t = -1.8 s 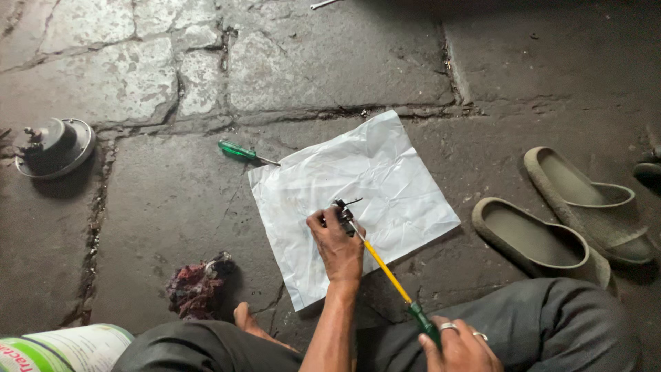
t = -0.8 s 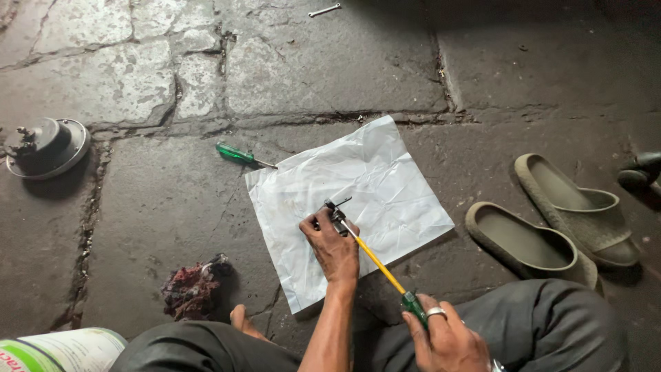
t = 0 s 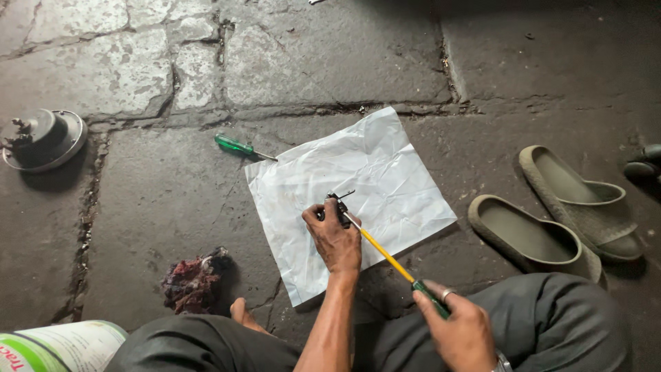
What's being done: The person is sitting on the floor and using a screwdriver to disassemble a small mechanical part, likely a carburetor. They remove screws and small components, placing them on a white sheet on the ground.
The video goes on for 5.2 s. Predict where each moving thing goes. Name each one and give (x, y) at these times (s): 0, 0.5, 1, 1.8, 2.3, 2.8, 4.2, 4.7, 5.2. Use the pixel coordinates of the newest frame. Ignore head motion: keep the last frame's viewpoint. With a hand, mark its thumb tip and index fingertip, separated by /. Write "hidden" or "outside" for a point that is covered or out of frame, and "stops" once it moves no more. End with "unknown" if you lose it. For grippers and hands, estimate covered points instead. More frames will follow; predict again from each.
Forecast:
long screwdriver with yellow shaft and green handle: (399, 268) (405, 241) (374, 177) (364, 176) (367, 181) (363, 180) (435, 271) stops
small dark metal carburetor: (337, 211) (342, 209) (344, 209) (348, 206) (348, 206) (348, 206) (369, 214) stops
left hand: (350, 215)/(335, 200) (369, 211)/(331, 201) (364, 201)/(336, 201) (369, 200)/(338, 206) (371, 200)/(339, 206) (370, 201)/(339, 205) (383, 221)/(353, 205) (390, 226)/(359, 206) (386, 230)/(359, 207)
right hand: (421, 297)/(414, 291) (439, 264)/(443, 251) (381, 168)/(383, 122) (361, 182)/(368, 139) (384, 173)/(380, 135) (369, 186)/(376, 138) (382, 209)/(387, 208) stops

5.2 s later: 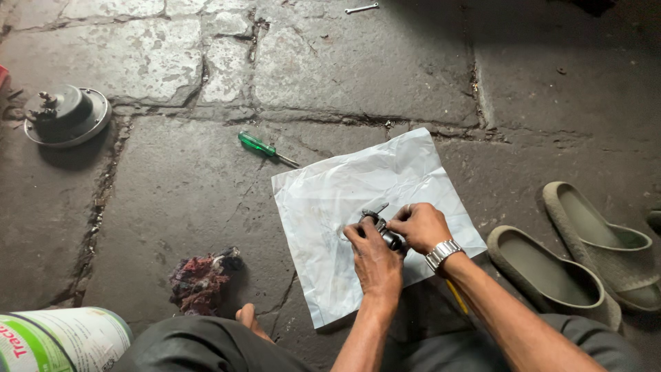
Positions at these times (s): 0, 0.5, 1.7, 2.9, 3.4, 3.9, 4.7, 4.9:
small dark metal carburetor: (382, 230) (382, 230) (375, 234) (389, 234) (389, 230) (392, 230) (401, 224) (402, 224)
left hand: (394, 247)/(371, 220) (398, 246)/(373, 222) outside (396, 261)/(380, 220) (406, 258)/(380, 228) (409, 255)/(383, 226) (416, 250)/(390, 221) (416, 251)/(392, 220)
right hand: (389, 223)/(395, 225) (389, 228)/(395, 228) (389, 223)/(397, 230) (396, 226)/(404, 223) (400, 224)/(406, 221) (404, 217)/(411, 216) (409, 216)/(414, 211) (409, 215)/(417, 212)

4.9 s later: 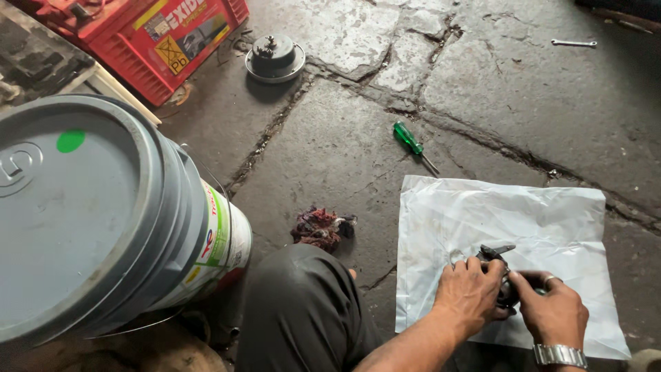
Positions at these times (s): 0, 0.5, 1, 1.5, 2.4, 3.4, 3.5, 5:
small dark metal carburetor: (500, 279) (484, 279) (470, 270) (461, 262) (463, 273) (461, 272) stops
left hand: (504, 315)/(492, 269) (493, 316)/(478, 271) (493, 309)/(483, 235) (481, 293)/(447, 225) (481, 304)/(458, 250) (475, 302)/(455, 246) (476, 299)/(455, 244) (475, 296)/(453, 239)
right hand: (513, 275)/(523, 277) (509, 278)/(518, 279) outside outside outside outside outside outside

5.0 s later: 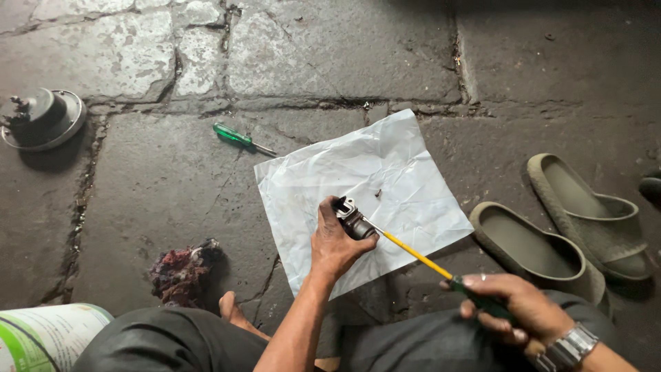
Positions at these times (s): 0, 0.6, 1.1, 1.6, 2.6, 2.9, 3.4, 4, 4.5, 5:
long screwdriver with yellow shaft and green handle: (438, 269) (439, 269) (441, 280) (434, 290) (429, 297) (428, 298) (434, 298) (446, 257) (448, 211) (447, 192)
small dark metal carburetor: (352, 219) (352, 217) (358, 221) (360, 223) (361, 224) (359, 223) (359, 223) (355, 214) (362, 214) (367, 215)
left hand: (375, 234)/(335, 198) (376, 233)/(336, 200) (376, 241)/(340, 199) (377, 245)/(344, 200) (379, 246)/(349, 201) (377, 244)/(348, 200) (379, 246)/(345, 200) (380, 228)/(336, 198) (386, 218)/(344, 205) (391, 217)/(348, 205)
right hand: (468, 281)/(448, 285) (461, 289)/(460, 278) (430, 262)/(419, 272) (421, 271)/(413, 265) (411, 279)/(404, 266) (405, 285)/(408, 278) (465, 365)/(477, 326) (492, 290)/(487, 273) (480, 224)/(484, 186) (485, 203)/(485, 182)

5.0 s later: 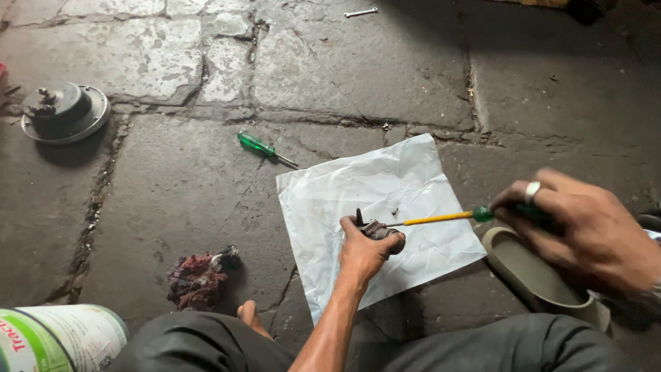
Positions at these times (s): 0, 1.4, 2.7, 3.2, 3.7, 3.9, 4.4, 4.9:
long screwdriver with yellow shaft and green handle: (463, 215) (473, 218) (451, 242) (387, 272) (378, 275) (377, 280) (414, 200) (420, 205)
small dark metal carburetor: (376, 231) (379, 231) (343, 214) (341, 217) (343, 215) (346, 214) (344, 224) (347, 230)
left hand: (401, 236)/(357, 221) (403, 236)/(357, 220) (345, 236)/(356, 205) (348, 239)/(352, 205) (349, 233)/(356, 204) (355, 235)/(358, 203) (365, 239)/(331, 202) (365, 245)/(333, 210)
right hand: (500, 229)/(500, 208) (502, 228)/(488, 199) (460, 291)/(454, 276) (401, 301)/(388, 290) (398, 300)/(387, 290) (389, 307)/(382, 294) (426, 225)/(429, 207) (358, 227)/(358, 227)

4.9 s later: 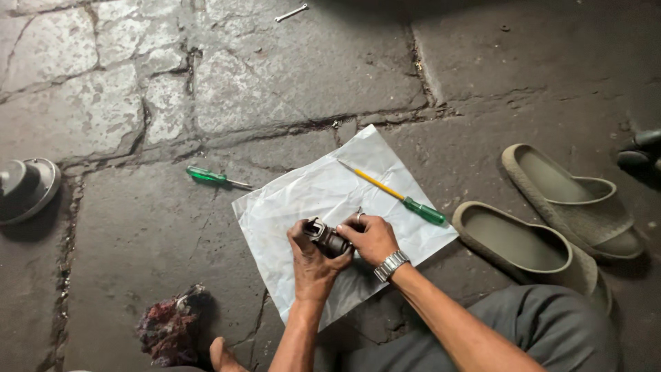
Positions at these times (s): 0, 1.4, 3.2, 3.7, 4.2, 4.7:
small dark metal carburetor: (326, 237) (329, 236) (340, 239) (342, 237) (343, 235) (345, 232)
left hand: (349, 246)/(307, 221) (350, 246)/(312, 219) (339, 211)/(335, 198) unknown
right hand: (340, 229)/(342, 229) (341, 234)/(343, 229) (355, 251)/(348, 220) unknown

